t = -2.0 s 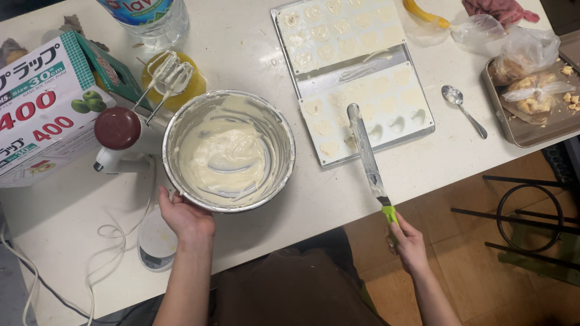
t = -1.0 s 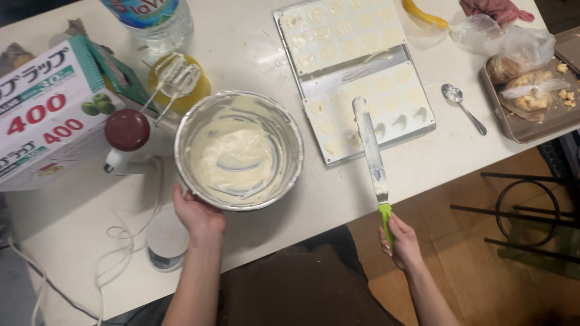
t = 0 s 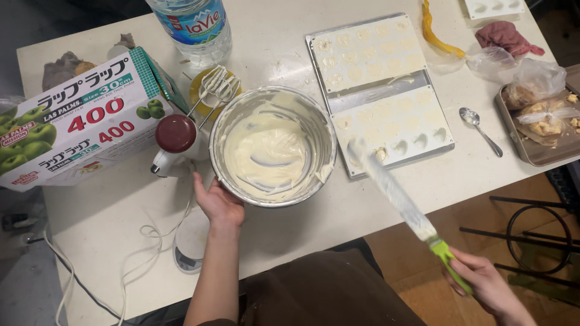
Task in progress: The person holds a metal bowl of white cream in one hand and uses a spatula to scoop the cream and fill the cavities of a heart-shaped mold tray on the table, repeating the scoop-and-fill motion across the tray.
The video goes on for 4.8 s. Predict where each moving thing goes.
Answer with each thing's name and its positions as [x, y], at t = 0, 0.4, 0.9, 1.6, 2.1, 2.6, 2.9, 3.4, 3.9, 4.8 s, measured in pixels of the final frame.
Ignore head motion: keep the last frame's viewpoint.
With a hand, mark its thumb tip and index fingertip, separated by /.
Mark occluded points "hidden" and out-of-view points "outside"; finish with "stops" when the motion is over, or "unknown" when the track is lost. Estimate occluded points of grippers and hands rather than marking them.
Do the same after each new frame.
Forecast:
metal mixing bowl of white cream: [273, 147] [283, 142] [307, 139] [280, 169] [282, 183] [288, 178] [297, 179] [280, 187] [269, 183] [290, 184]
offset spatula with green handle: [412, 216] [406, 212] [376, 232] [425, 199] [428, 192] [472, 187] [448, 187] [404, 201] [383, 224] [379, 259]
left hand: [194, 174]/[228, 164] [189, 164]/[222, 165] [227, 166]/[261, 168] [219, 221]/[245, 215] [230, 245]/[254, 232] [238, 239]/[259, 226] [239, 234]/[262, 223] [223, 248]/[245, 233] [200, 225]/[225, 218] [229, 210]/[256, 211]
right hand: [451, 260]/[438, 246] [461, 253]/[455, 231] [422, 264]/[413, 262] [467, 234]/[464, 216] [465, 226]/[459, 210] [526, 228]/[519, 206] [508, 216]/[498, 197] [441, 236]/[436, 218] [416, 269]/[414, 250] [431, 289]/[420, 276]

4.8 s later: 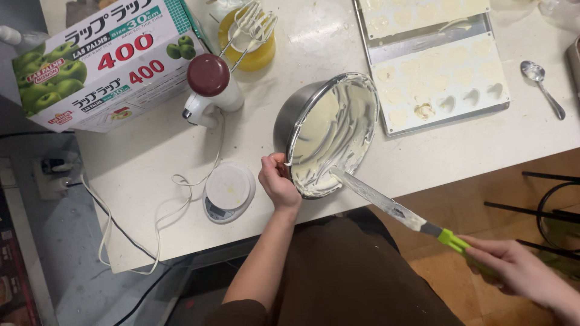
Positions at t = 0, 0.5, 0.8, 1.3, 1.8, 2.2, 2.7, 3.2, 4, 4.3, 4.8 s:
metal mixing bowl of white cream: [328, 135] [321, 122] [300, 120] [304, 118] [305, 118] [304, 117] [314, 116] [320, 119] [309, 119] stops
offset spatula with green handle: [412, 220] [410, 223] [455, 190] [432, 183] [439, 183] [450, 198] [379, 204] [358, 209] [441, 181] [456, 194] [454, 185]
left hand: [263, 159]/[290, 162] [253, 153]/[275, 151] [225, 157]/[251, 154] [229, 151]/[257, 149] [229, 147]/[258, 148] [227, 146]/[255, 148] [245, 142]/[270, 146] [250, 149]/[280, 154] [234, 153]/[262, 153] stops
right hand: [468, 251]/[456, 239] [466, 258]/[445, 251] [497, 246]/[496, 226] [459, 231]/[462, 217] [460, 235]/[466, 220] [473, 253]/[479, 239] [428, 243]/[425, 222] [407, 240]/[393, 232] [470, 232]/[473, 214] [485, 247]/[486, 231] [475, 236]/[478, 223]

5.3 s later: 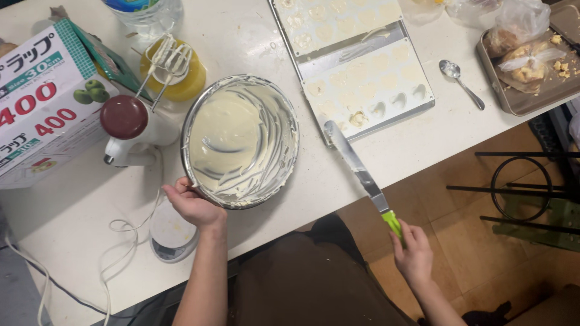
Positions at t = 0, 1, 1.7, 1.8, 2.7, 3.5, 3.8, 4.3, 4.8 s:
metal mixing bowl of white cream: [240, 142] [241, 140] [241, 139] [240, 140] [240, 139] [236, 139] [246, 138] [251, 147] [260, 145]
offset spatula with green handle: [370, 185] [393, 165] [395, 192] [401, 197] [387, 166] [422, 177] [428, 154] [356, 162] [361, 159]
left hand: [162, 191]/[191, 183] [164, 188]/[194, 181] [162, 184]/[192, 178] [161, 184]/[191, 177] [158, 178]/[188, 174] [160, 191]/[188, 180] [174, 190]/[201, 179] [180, 185]/[210, 180] [215, 154]/[226, 167]
right hand: [393, 233]/[399, 220] [411, 216]/[419, 204] [416, 239]/[422, 228] [425, 248]/[431, 237] [412, 205]/[413, 198] [460, 216]/[462, 201] [471, 206]/[465, 190] [411, 184]/[408, 186] [403, 179]/[404, 186]

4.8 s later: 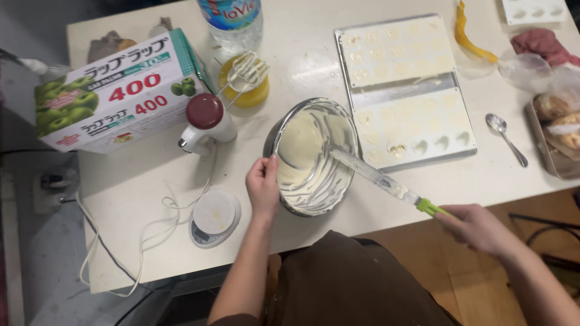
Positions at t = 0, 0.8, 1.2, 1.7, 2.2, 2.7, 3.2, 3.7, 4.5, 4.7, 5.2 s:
metal mixing bowl of white cream: [312, 157] [315, 171] [326, 174] [314, 173] [318, 182] [317, 181] [307, 179] stops
offset spatula with green handle: [397, 189] [412, 186] [418, 166] [463, 182] [439, 185] [465, 215] [430, 220] [402, 219] [457, 210] [473, 193] [495, 156]
left hand: [272, 156]/[277, 170] [300, 148]/[293, 163] [315, 144]/[307, 157] [257, 163]/[264, 169] [258, 196]/[263, 188] [258, 194]/[263, 186] [249, 188]/[259, 182] [246, 181]/[257, 177] [243, 181]/[251, 181] [234, 191]/[235, 185] [319, 239]/[316, 228]
right hand: [438, 216]/[436, 224] [462, 215]/[461, 212] [476, 189]/[471, 179] [518, 225]/[512, 210] [467, 220]/[466, 205] [499, 254]/[500, 237] [461, 277]/[464, 259] [408, 262]/[416, 248] [498, 262]/[494, 239] [529, 237]/[508, 207] [575, 172]/[539, 153]

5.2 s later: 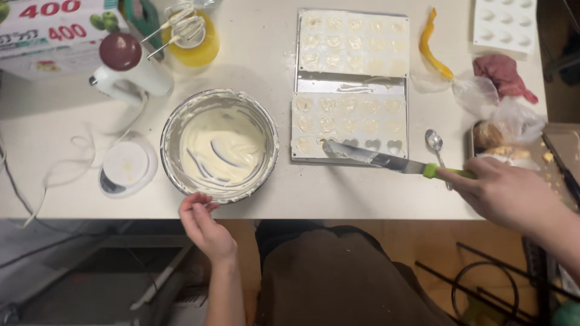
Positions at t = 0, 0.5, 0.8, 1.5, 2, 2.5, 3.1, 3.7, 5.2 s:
offset spatula with green handle: [401, 164] [396, 145] [421, 125] [349, 111] [394, 93] [400, 174] [392, 188] [415, 193] [354, 188]
left hand: [196, 205]/[199, 194] [241, 219]/[241, 208] [247, 215]/[249, 205] [248, 201]/[253, 192] [244, 199]/[250, 190] [261, 190]/[266, 184] [262, 185]/[270, 181] [255, 194]/[263, 189] [126, 180]/[137, 175]
right hand: [463, 194]/[438, 169] [471, 156]/[426, 142] [481, 124]/[450, 118] [419, 87]/[380, 90] [474, 71]/[441, 83] [464, 196]/[461, 178] [452, 213]/[451, 211] [471, 221]/[464, 208] [361, 226]/[358, 217]

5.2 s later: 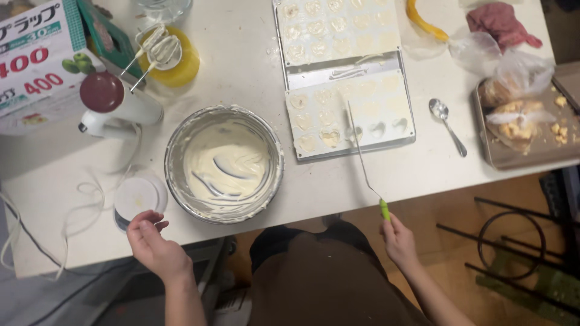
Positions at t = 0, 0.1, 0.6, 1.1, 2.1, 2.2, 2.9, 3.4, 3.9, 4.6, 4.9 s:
offset spatula with green handle: [367, 177] [356, 174] [312, 176] [351, 183] [359, 198] [359, 204] [379, 215] [389, 183] [393, 161] [419, 134] [413, 147]
left hand: [142, 223]/[151, 214] [130, 222]/[139, 212] [87, 225]/[98, 215] [98, 215]/[110, 205] [133, 197]/[142, 190] [132, 195]/[142, 187] [133, 189]/[145, 181] [179, 195]/[190, 188] [369, 196]/[374, 183] [298, 190]/[307, 180] [295, 195]/[304, 187]
right hand: [382, 214]/[377, 204] [367, 211]/[364, 200] [324, 212]/[322, 201] [360, 227]/[352, 219] [363, 244]/[374, 230] [365, 253]/[377, 239] [388, 260]/[369, 251] [395, 233]/[387, 227] [410, 226]/[412, 209] [429, 173]/[418, 174] [413, 186]/[400, 193]

